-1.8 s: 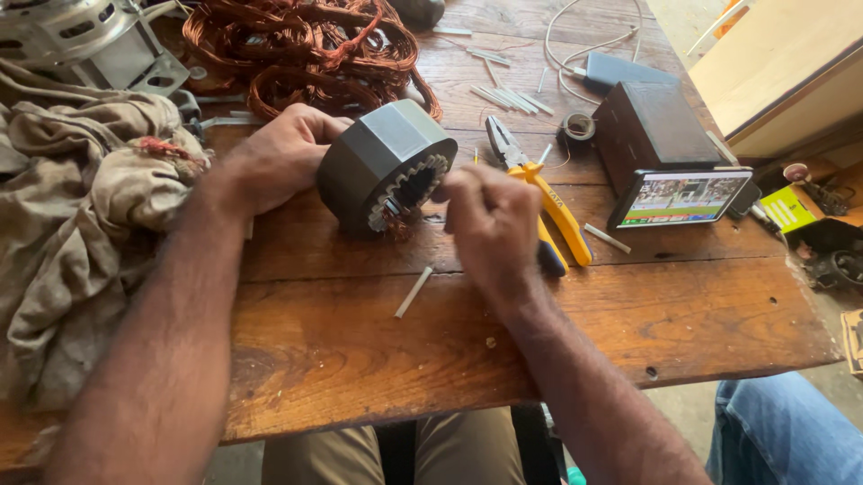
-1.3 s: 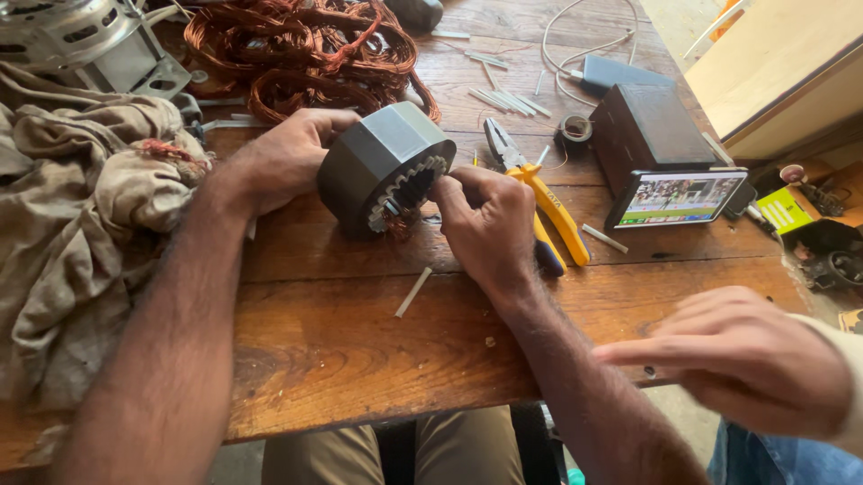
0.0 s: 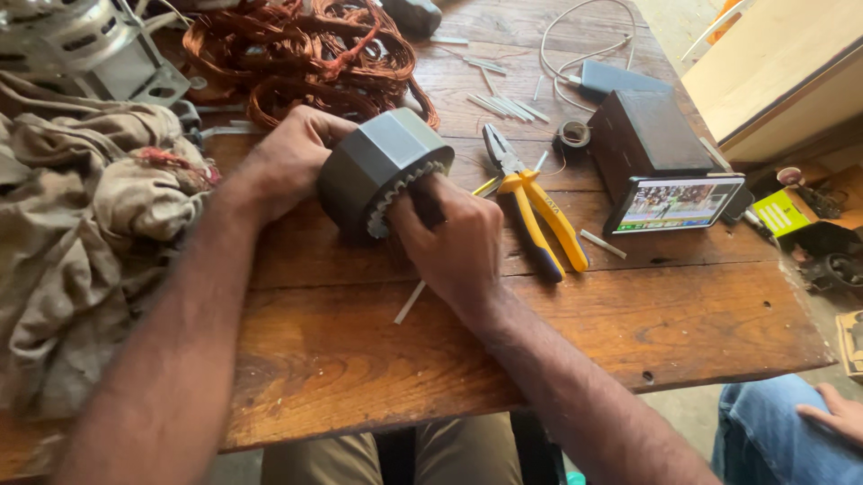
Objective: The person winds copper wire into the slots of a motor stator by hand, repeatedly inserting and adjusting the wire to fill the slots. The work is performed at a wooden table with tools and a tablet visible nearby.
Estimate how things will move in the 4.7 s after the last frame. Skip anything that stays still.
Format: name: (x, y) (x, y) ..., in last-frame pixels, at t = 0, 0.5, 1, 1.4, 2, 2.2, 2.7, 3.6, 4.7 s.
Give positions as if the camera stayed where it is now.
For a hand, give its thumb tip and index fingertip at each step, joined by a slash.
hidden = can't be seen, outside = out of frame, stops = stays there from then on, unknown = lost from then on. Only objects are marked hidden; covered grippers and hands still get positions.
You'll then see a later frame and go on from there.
dark gray motor stator: (384, 172) (378, 134) (380, 132) (378, 130) (385, 127) stops
copper wire coil: (395, 236) (383, 196) (385, 195) (383, 195) (392, 182) stops
left hand: (377, 166)/(388, 153) (388, 115)/(395, 108) (382, 118)/(393, 113) (378, 93)/(389, 106) (358, 96)/(369, 123) (352, 79)/(370, 115) (337, 46)/(371, 103) (331, 26)/(386, 95) (330, 33)/(363, 68)
right hand: (399, 190)/(411, 188) (384, 148)/(393, 150) (397, 160)/(401, 151) (391, 160)/(396, 149) (424, 136)/(417, 141) (423, 143)/(414, 159) (415, 141)/(413, 163) (390, 158)/(391, 184) (424, 135)/(419, 160)

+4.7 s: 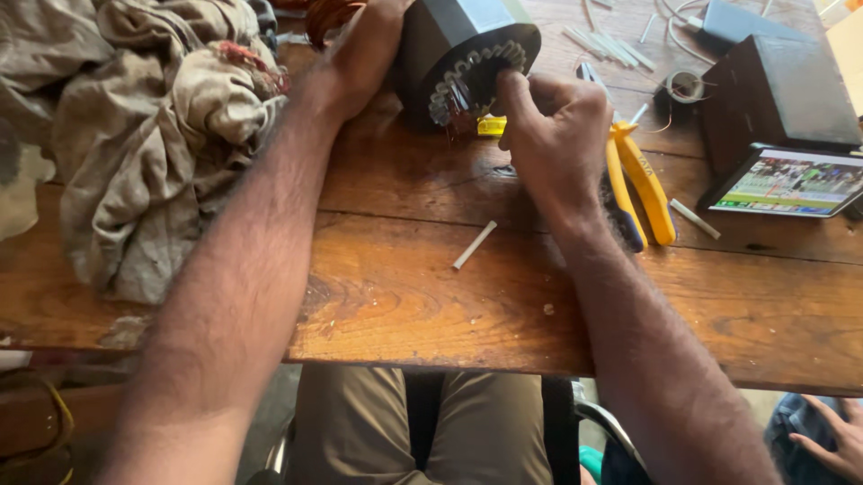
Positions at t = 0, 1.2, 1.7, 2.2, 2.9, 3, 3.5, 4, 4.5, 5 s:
dark gray motor stator: (467, 58) (461, 54) (453, 62) stops
copper wire coil: (462, 121) (455, 123) (448, 123) (456, 113) (456, 136) (455, 138) (458, 131) (465, 138) (460, 136) (461, 132)
left hand: outside outside outside outside/(452, 33) (447, 65)/(457, 55) (445, 63)/(456, 53) (445, 65)/(449, 57) (441, 64)/(450, 33) (454, 30)/(461, 27) (440, 10)/(455, 17)
right hand: (508, 69)/(495, 99) (481, 114)/(475, 78) (466, 97)/(456, 117) (448, 120)/(457, 123) (459, 117)/(469, 124) (455, 117)/(470, 111) (461, 101)/(489, 97) (462, 102)/outside (473, 88)/(520, 7) (472, 87)/(529, 2)

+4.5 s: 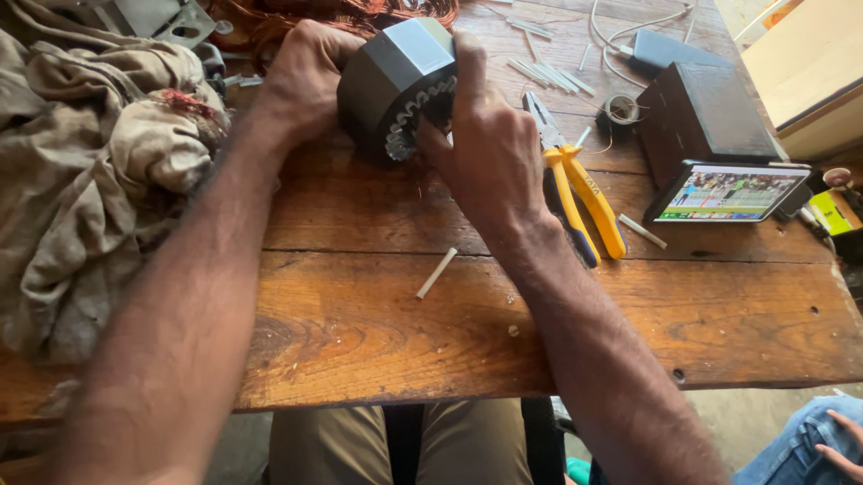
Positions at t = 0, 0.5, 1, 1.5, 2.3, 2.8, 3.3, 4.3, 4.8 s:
left hand: (404, 66)/(411, 63) (390, 48)/(405, 54) (406, 84)/(409, 81) (406, 94)/(416, 75) (391, 96)/(402, 78) (387, 97)/(395, 73) (399, 91)/(406, 73) (393, 96)/(402, 70) (383, 104)/(398, 73)
right hand: (428, 118)/(465, 43) (427, 118)/(472, 39) (425, 116)/(487, 35) (436, 124)/(428, 115) (432, 122)/(416, 137) (414, 118)/(406, 116) (423, 123)/(468, 41) (428, 124)/(479, 49) (430, 112)/(456, 89)

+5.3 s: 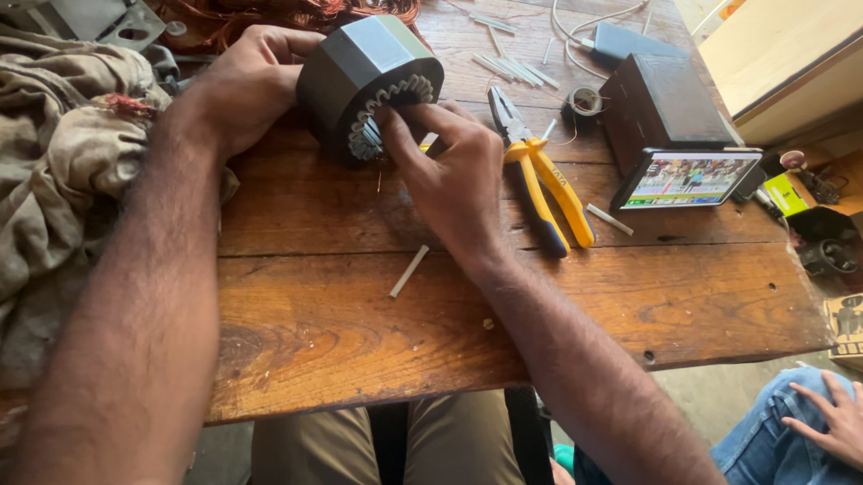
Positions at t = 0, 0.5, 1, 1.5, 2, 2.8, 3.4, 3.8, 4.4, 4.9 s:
left hand: (350, 81)/(368, 68) (360, 95)/(375, 79) (357, 102)/(371, 78) (368, 86)/(369, 79) (366, 68)/(366, 70) (351, 99)/(365, 70) (348, 99)/(363, 74) (339, 102)/(357, 78) (338, 104)/(352, 89) (339, 104)/(353, 86)
right hand: (383, 111)/(390, 96) (382, 113)/(371, 133) (388, 117)/(380, 110) (393, 106)/(397, 88) (395, 110)/(397, 97) (389, 120)/(384, 99) (395, 136)/(379, 123) (385, 125)/(377, 120) (378, 116)/(367, 110) (381, 121)/(370, 115)

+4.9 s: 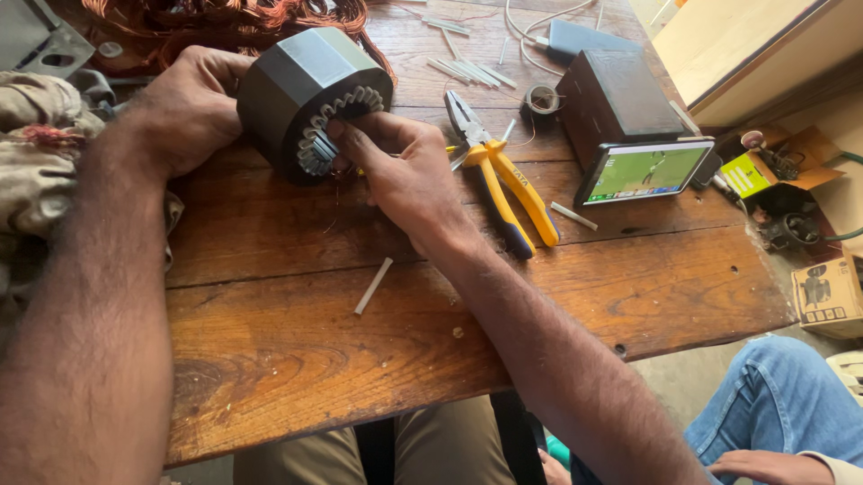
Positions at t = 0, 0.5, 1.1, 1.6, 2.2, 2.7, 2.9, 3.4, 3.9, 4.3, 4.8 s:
left hand: (294, 117)/(307, 98) (287, 111)/(307, 89) (259, 39)/(295, 93) outside/(269, 31) outside/(281, 25) outside/(315, 53) outside/(315, 43) outside/(311, 50) (293, 50)/(328, 62) (298, 112)/(313, 91) (317, 99)/(322, 89)
right hand: (339, 133)/(328, 127) (337, 129)/(326, 121) (340, 132)/(330, 134) (321, 136)/(317, 137) (321, 135)/(318, 141) (321, 136)/(318, 138) (321, 134)/(315, 136) (315, 135)/(302, 137) (331, 133)/(328, 115) (339, 138)/(356, 131) (345, 128)/(368, 143)

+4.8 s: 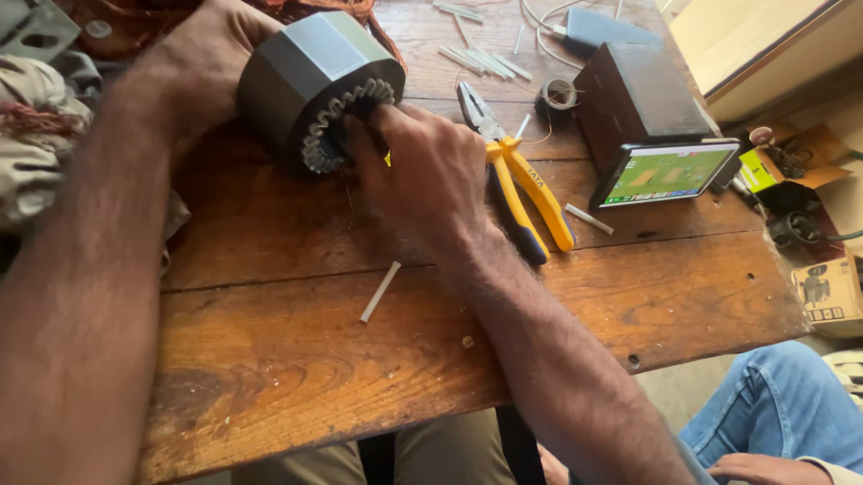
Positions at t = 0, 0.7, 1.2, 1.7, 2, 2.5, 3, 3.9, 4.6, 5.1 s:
copper wire coil: (351, 168) (348, 168) (350, 153) (356, 148) (357, 146) (362, 146) (354, 161) (358, 152) (357, 164) (354, 158)
left hand: (321, 88)/(326, 76) (308, 84)/(314, 82) (303, 88)/(312, 79) (259, 2)/(314, 36) outside outside/(282, 21) outside/(235, 107) outside/(267, 83) (255, 1)/(281, 79) outside/(279, 94)
right hand: (350, 121)/(374, 136) (353, 127)/(363, 100) (354, 129)/(347, 109) (375, 122)/(366, 145) (353, 168)/(353, 161) (362, 164)/(354, 164) (359, 167)/(362, 143) (355, 153)/(375, 135) (367, 178)/(352, 162) (353, 175)/(363, 156)

